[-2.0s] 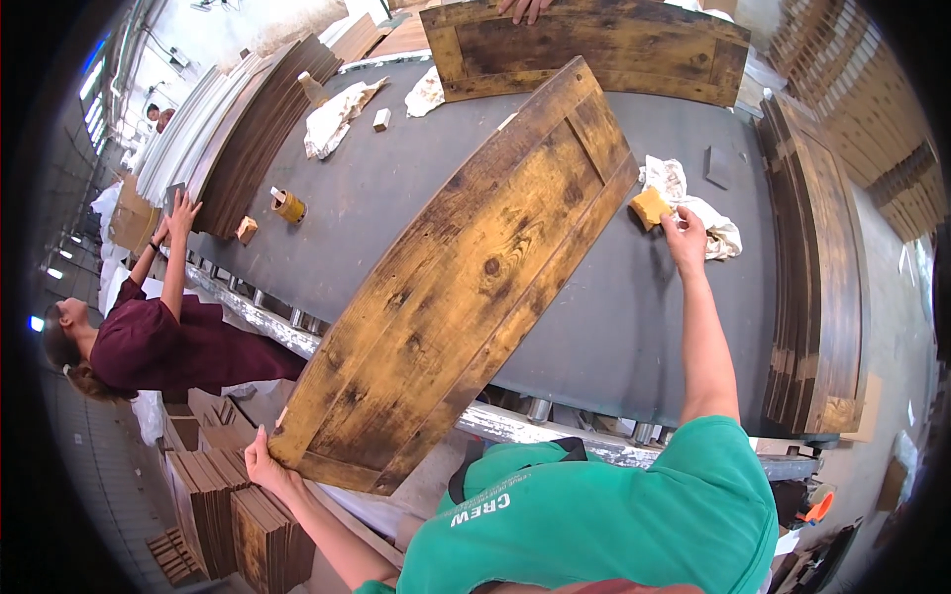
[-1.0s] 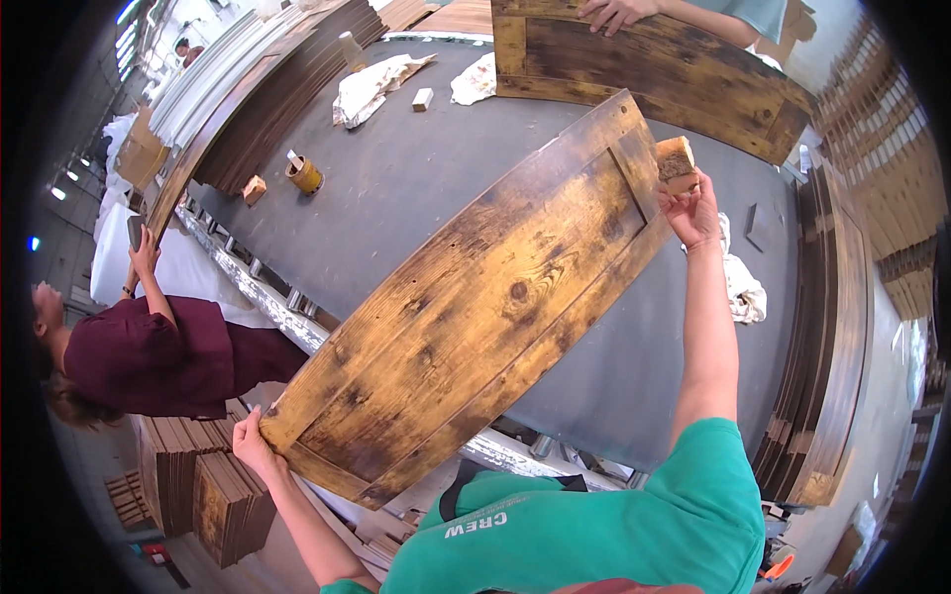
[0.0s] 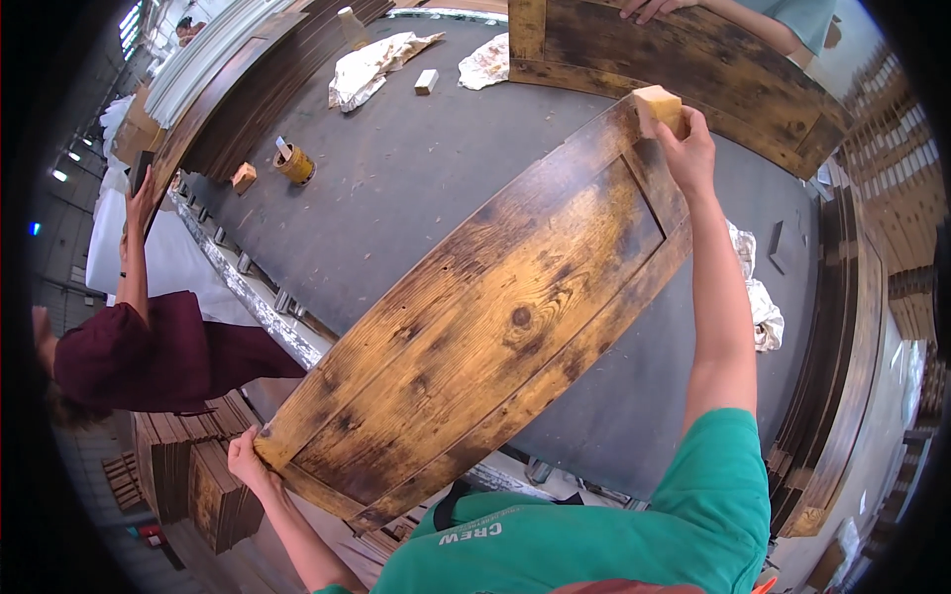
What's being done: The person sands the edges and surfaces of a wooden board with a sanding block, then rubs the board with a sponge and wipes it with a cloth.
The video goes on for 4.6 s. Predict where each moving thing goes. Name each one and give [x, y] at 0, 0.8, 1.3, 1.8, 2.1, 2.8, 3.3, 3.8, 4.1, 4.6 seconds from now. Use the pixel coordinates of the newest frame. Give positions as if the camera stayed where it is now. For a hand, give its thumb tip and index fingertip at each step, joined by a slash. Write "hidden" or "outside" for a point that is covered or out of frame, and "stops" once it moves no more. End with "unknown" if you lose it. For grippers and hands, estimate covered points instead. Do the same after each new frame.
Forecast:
yellow sponge block: [657, 110] [662, 111] [677, 98] [686, 101] [642, 76] [681, 160] [671, 151] [698, 173] [723, 215] [640, 97]
left hand: [249, 429]/[250, 443] [250, 427]/[252, 440] [251, 428]/[252, 440] [251, 429]/[253, 441] [253, 430]/[253, 444] [259, 429]/[261, 440] [265, 426]/[266, 435] [273, 421]/[274, 430] [274, 424]/[275, 432] [271, 432]/[272, 443]
right hand: [655, 125]/[675, 110] [657, 123]/[677, 110] [671, 111]/[691, 103] [673, 106]/[696, 105] [642, 79]/[662, 71] [686, 166]/[692, 157] [680, 158]/[691, 146] [705, 185]/[715, 172] [724, 212]/[734, 202] [639, 106]/[651, 104]

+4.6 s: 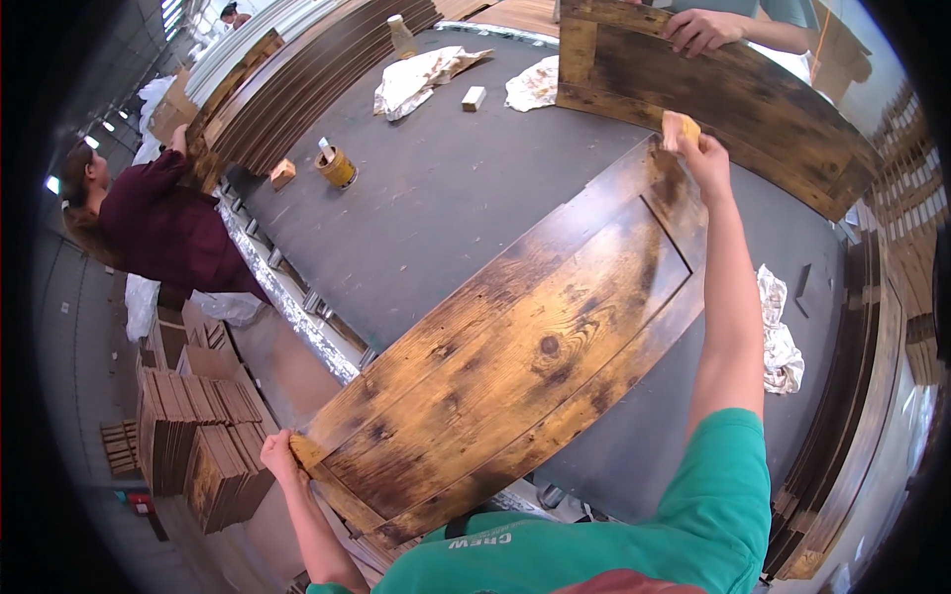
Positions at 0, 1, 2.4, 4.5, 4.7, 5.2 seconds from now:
long rustic wooden door panel: [514, 353] [489, 378] [373, 507] [434, 499] [493, 465] [538, 434]
yellow sponge block: [679, 132] [535, 202] [244, 493] [379, 469] [516, 373] [741, 143]
left hand: [285, 430]/[284, 441] [276, 438]/[277, 451] [233, 525]/[234, 472] [254, 568]/[259, 519] [257, 575]/[268, 534] [253, 578]/[280, 551]
right hand: [678, 142]/[689, 140] [552, 203]/[558, 171] [256, 497]/[237, 474] [382, 485]/[382, 429] [533, 385]/[524, 323] [750, 148]/[745, 124]

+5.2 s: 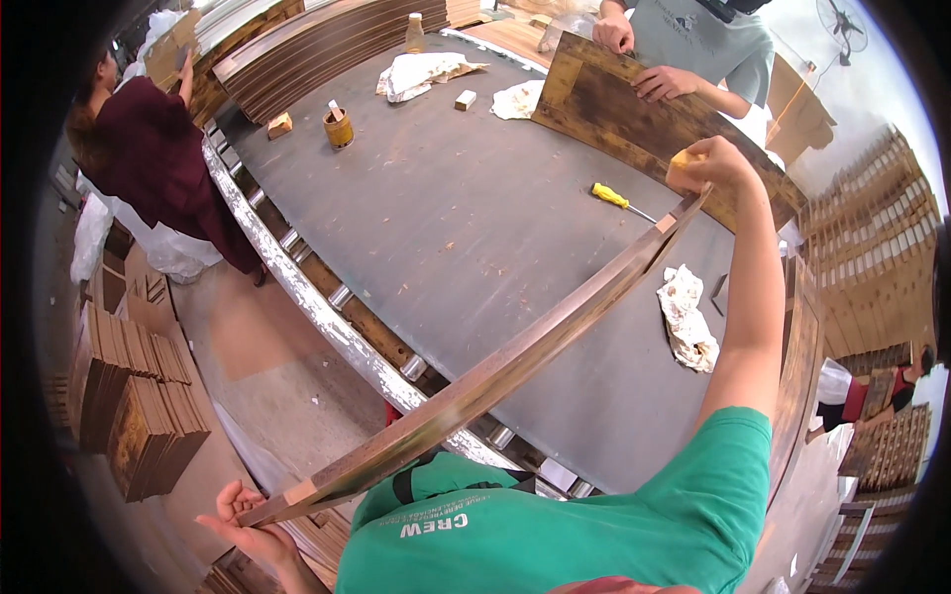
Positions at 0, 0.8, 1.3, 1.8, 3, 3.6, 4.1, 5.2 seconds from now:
long rustic wooden door panel: [502, 371] [480, 353] [455, 312] [467, 311] [450, 320] [446, 314] [462, 316] [460, 324]
yellow sponge block: [685, 169] [730, 160] [676, 289] [679, 257] [431, 432] [359, 484] [547, 347] [618, 242]
left hand: [200, 515]/[234, 484] [187, 467]/[224, 449] [231, 346]/[249, 350] [274, 411]/[292, 407] [321, 475]/[355, 465] [306, 496]/[344, 470] [296, 486]/[327, 472] [297, 470]/[326, 461]
right hand: [691, 172]/[691, 157] [730, 165]/[740, 167] [679, 291]/[674, 292] [675, 259]/[688, 262] [448, 443]/[448, 415] [388, 485]/[367, 472] [556, 361]/[567, 337] [619, 248]/[627, 231]

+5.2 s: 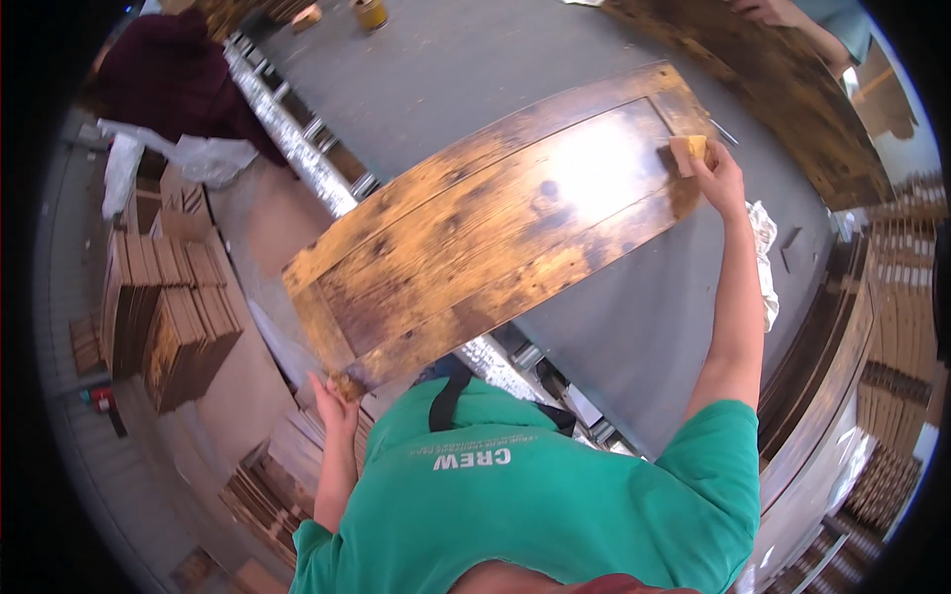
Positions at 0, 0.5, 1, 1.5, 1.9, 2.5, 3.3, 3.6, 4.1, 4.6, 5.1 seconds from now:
yellow sponge block: [689, 154] [555, 226] [464, 281] [304, 385] [381, 319] [695, 263] stops
left hand: [310, 373]/[341, 363] [316, 382]/[351, 366] [318, 378]/[356, 361] [319, 381]/[358, 360] [312, 380]/[347, 363] [308, 346]/[297, 341] [311, 339]/[312, 335] [307, 337]/[315, 331] [306, 340]/[314, 334] [304, 341]/[314, 335] [302, 345]/[316, 342]
right hand: [690, 162]/[701, 146] [593, 219]/[602, 189] [521, 259]/[531, 226] [358, 366]/[345, 332] [439, 310]/[441, 274] [706, 255]/[724, 251] [627, 217]/[635, 220] [626, 217]/[634, 220] [628, 218]/[635, 221] [625, 218]/[633, 222] [717, 232]/[729, 223]

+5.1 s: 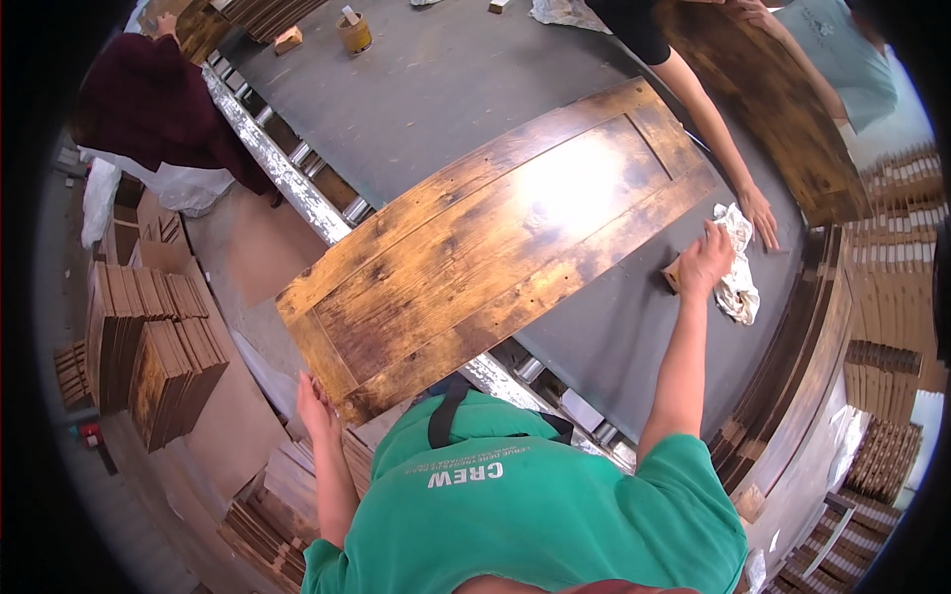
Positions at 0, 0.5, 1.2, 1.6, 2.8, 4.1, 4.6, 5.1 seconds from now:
long rustic wooden door panel: [498, 241] [495, 243] [497, 242] [494, 248] [472, 242] [485, 236] stops
yellow sponge block: [676, 273] [685, 278] [685, 243] [663, 123] [314, 290] [259, 331] [414, 307] [664, 373]
left hand: [299, 374]/[313, 370] [302, 381]/[320, 379] [294, 383]/[311, 375] [302, 394]/[320, 388] [327, 409]/[347, 394] [346, 416]/[369, 401] [334, 432]/[345, 419] [312, 384]/[300, 364]
right hand: [698, 236]/[709, 227] [699, 261]/[716, 268] [701, 234]/[683, 210] [650, 126]/[659, 123] [340, 278]/[351, 239] [296, 313]/[271, 290] [469, 263]/[486, 221] [632, 336]/[656, 319]

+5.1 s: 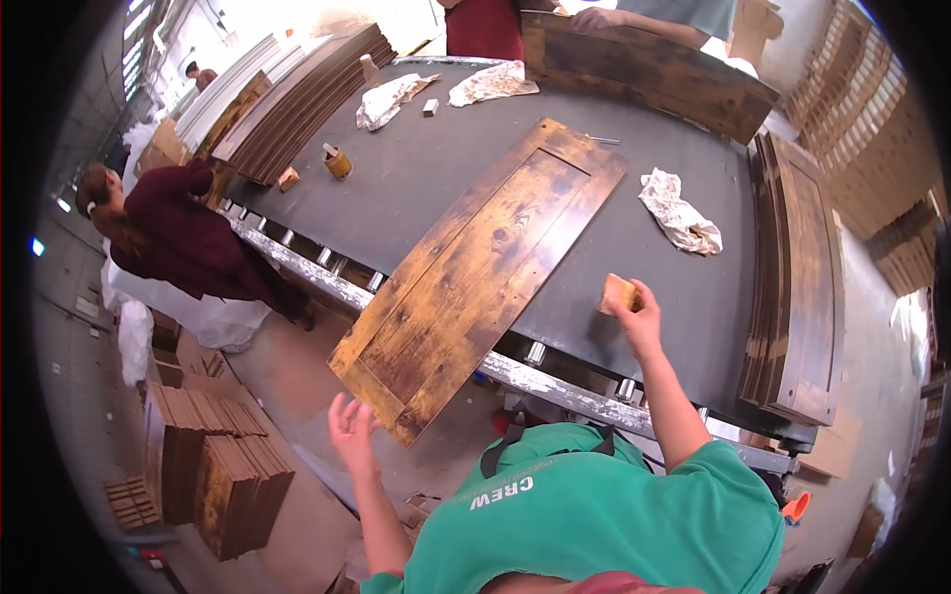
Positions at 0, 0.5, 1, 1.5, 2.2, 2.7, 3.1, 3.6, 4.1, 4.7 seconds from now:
long rustic wooden door panel: [478, 270] [480, 262] [479, 260] [460, 240] [422, 249] [412, 259] [418, 248] [407, 267] [432, 237] [427, 240]
yellow sponge block: [618, 296] [617, 271] [629, 287] [567, 201] [486, 173] [519, 175] [505, 188] [447, 155] [513, 77] [538, 60]
left hand: [364, 409]/[353, 400] [461, 400]/[450, 358] [454, 387]/[437, 348] [417, 351]/[406, 311] [341, 371]/[350, 325] [337, 360]/[334, 327] [344, 363]/[338, 334] [340, 333]/[318, 313] [351, 350]/[325, 329] [349, 344]/[325, 325]
right hand: [608, 302]/[626, 283] [613, 277]/[623, 264] [625, 291]/[637, 278] [587, 199]/[566, 182] [504, 173]/[482, 155] [515, 175]/[520, 170] [507, 189]/[513, 183] [444, 176]/[457, 132] [512, 85]/[516, 57] [532, 61]/[548, 48]

